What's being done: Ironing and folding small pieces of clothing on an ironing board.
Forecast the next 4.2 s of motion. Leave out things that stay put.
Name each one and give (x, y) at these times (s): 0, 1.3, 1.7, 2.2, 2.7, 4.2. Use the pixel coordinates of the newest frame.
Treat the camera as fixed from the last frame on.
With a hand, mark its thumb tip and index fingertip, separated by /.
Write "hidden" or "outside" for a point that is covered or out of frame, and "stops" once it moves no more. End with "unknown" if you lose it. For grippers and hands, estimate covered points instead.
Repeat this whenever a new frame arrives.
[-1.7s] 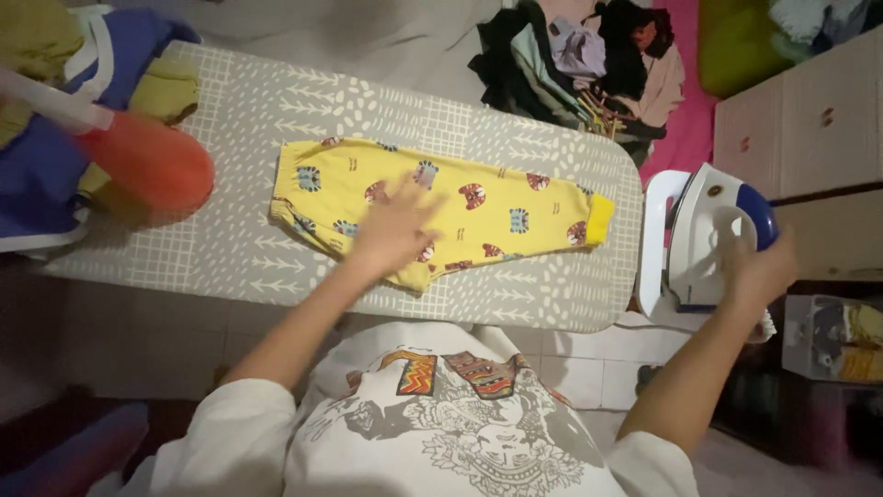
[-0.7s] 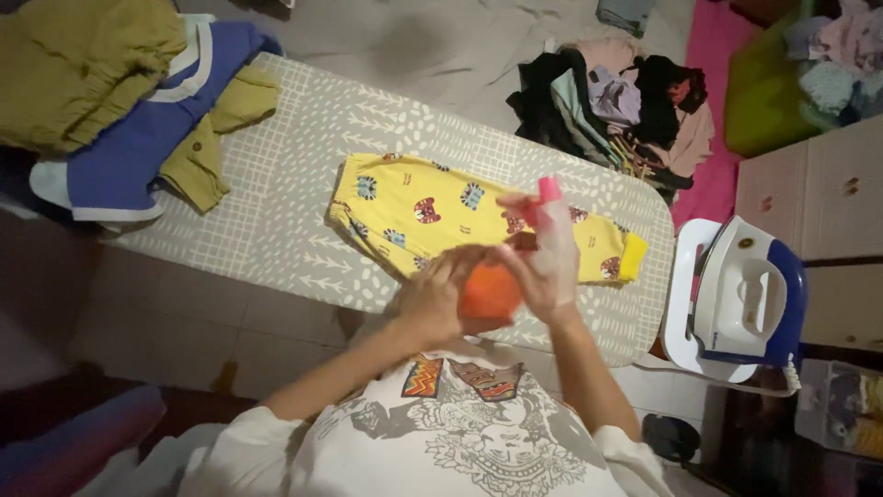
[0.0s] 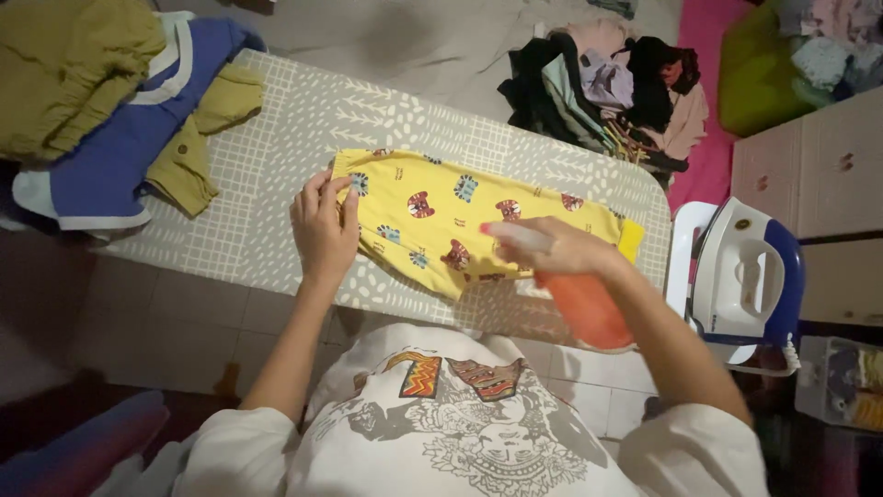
orange spray bottle: (579, 293) (372, 191) (208, 145) (218, 140) stops
white and blue iron: (745, 276) (745, 276) (745, 276) (752, 270) (505, 212) (474, 224)
left hand: (354, 195)/(347, 183) (406, 225)/(366, 158) (264, 172)/(194, 133) (287, 217)/(223, 203) (335, 191)/(321, 182) (356, 252)/(365, 240)
right hand: (502, 249)/(493, 232) (348, 139)/(358, 84) (711, 214)/(772, 210) (773, 269)/(789, 282) (527, 217)/(521, 183) (467, 257)/(467, 243)

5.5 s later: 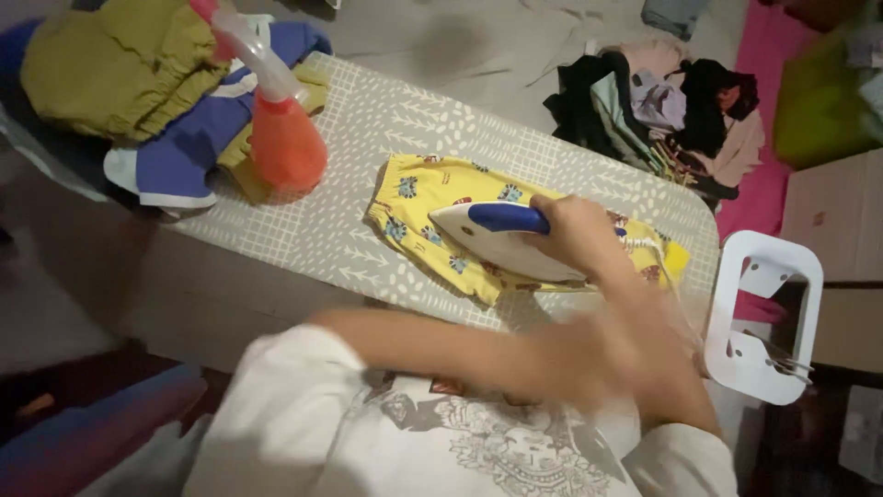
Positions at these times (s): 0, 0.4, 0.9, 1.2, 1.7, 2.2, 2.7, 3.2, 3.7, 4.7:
white and blue iron: (524, 237) (521, 237) (567, 228) (508, 218) (500, 222) (498, 211) (588, 234) (643, 244) (671, 261) (679, 251)
left hand: (601, 387)/(608, 380) (406, 206)/(396, 166) (409, 202)/(413, 166) (404, 202)/(409, 166) (386, 190)/(369, 158) (392, 192)/(364, 160) (417, 191)/(413, 162) (464, 210)/(478, 179) (505, 235)/(511, 198) (504, 233)/(510, 195)
right hand: (520, 239)/(536, 222) (524, 235)/(530, 217) (574, 224)/(577, 208) (526, 215)/(528, 203) (508, 219)/(517, 210) (498, 218)/(512, 202) (601, 239)/(602, 217) (655, 255)/(651, 232) (686, 269)/(691, 246) (696, 253)/(716, 241)

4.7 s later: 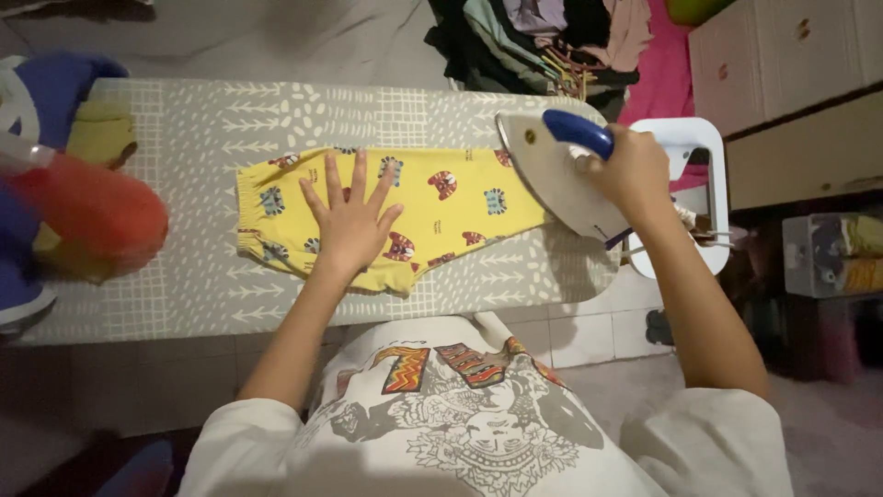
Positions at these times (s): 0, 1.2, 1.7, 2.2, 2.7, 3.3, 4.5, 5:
yellow tiger-print pants: (414, 214) (414, 214) (401, 209) (406, 199) (411, 193) (406, 195) (373, 196) (351, 195)
white and blue iron: (568, 168) (692, 192) stops
left hand: (397, 208)/(388, 165) (333, 288)/(361, 261) (346, 267)/(350, 255) (312, 226)/(302, 198) (371, 250)/(378, 228) (433, 262)/(423, 223) (434, 247)/(443, 208) (411, 231)/(388, 183)
right hand: (588, 164)/(602, 145) (707, 178)/(758, 159) (407, 269)/(394, 252) (407, 212)/(419, 204) (411, 214)/(427, 196) (558, 209)/(581, 228) (478, 214)/(495, 176) (422, 217)/(430, 208)

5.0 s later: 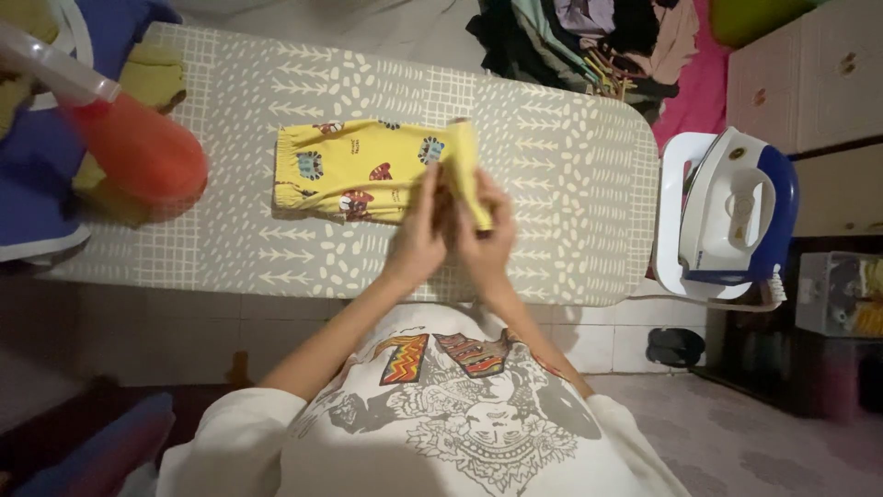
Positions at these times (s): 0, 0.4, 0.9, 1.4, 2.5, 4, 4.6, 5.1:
yellow tiger-print pants: (393, 173) (373, 166) (373, 171) (369, 170) (328, 160) (719, 434) (772, 471) (849, 415)
left hand: (448, 216)/(431, 166) (401, 163)/(416, 152) (401, 156)/(376, 105) (422, 218)/(416, 184) (297, 204)/(281, 179) (709, 430)/(713, 404) (803, 490)/(788, 487) outside
right hand: (462, 204)/(471, 196) (394, 215)/(409, 174) (398, 229)/(405, 179) (408, 234)/(402, 190) (332, 230)/(301, 177) (741, 457)/(763, 426) outside/(766, 489) (840, 439)/(829, 429)

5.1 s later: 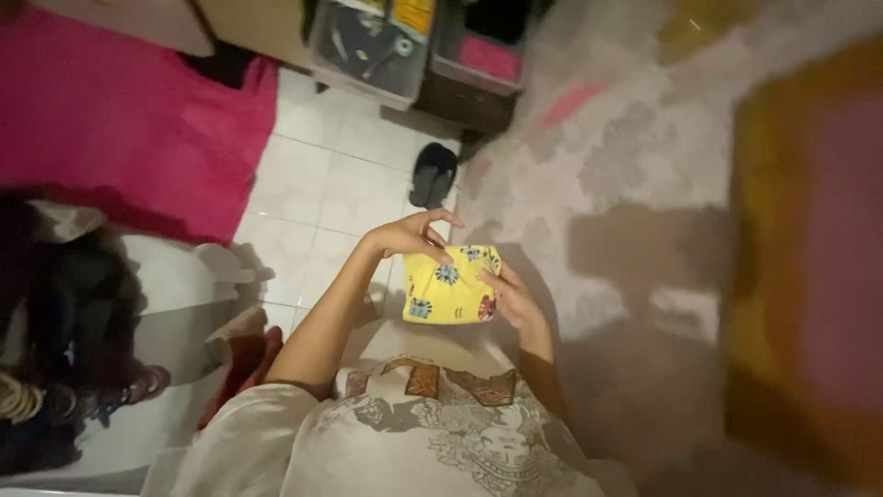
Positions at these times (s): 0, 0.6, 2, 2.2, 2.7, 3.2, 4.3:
yellow tiger-print pants: (450, 284) (398, 92) outside outside (369, 42) (367, 58) outside
folded white garment: hidden outside hidden hidden outside outside (455, 16)
left hand: (447, 270)/(460, 234) (386, 87)/(379, 89) outside outside (363, 43)/(360, 49) (363, 57)/(358, 65) outside
right hand: (483, 275)/(477, 260) (419, 76)/(409, 72) outside outside (380, 15)/(389, 29) (387, 13)/(383, 17) (463, 57)/(464, 58)

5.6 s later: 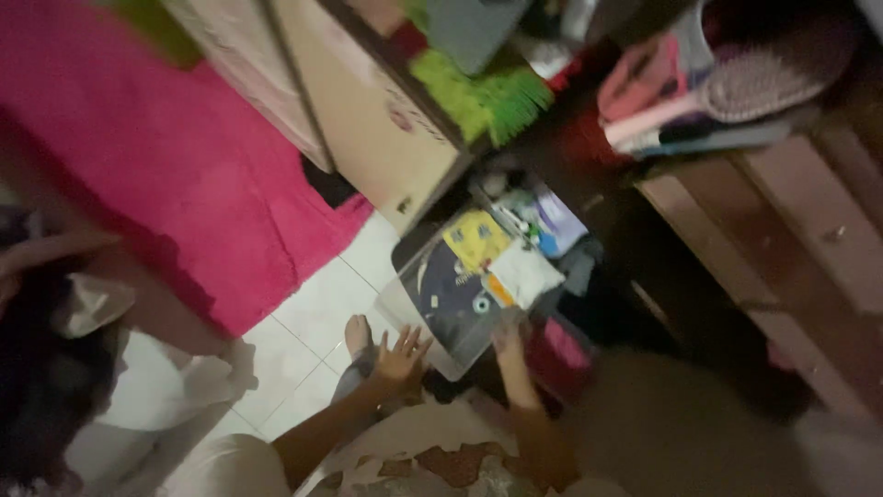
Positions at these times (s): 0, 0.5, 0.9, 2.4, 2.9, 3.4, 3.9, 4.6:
left hand: (421, 361)/(425, 335) (312, 433)/(275, 417) outside outside outside unknown
right hand: (509, 307)/(503, 312) (326, 375)/(323, 364) outside outside outside outside outside outside

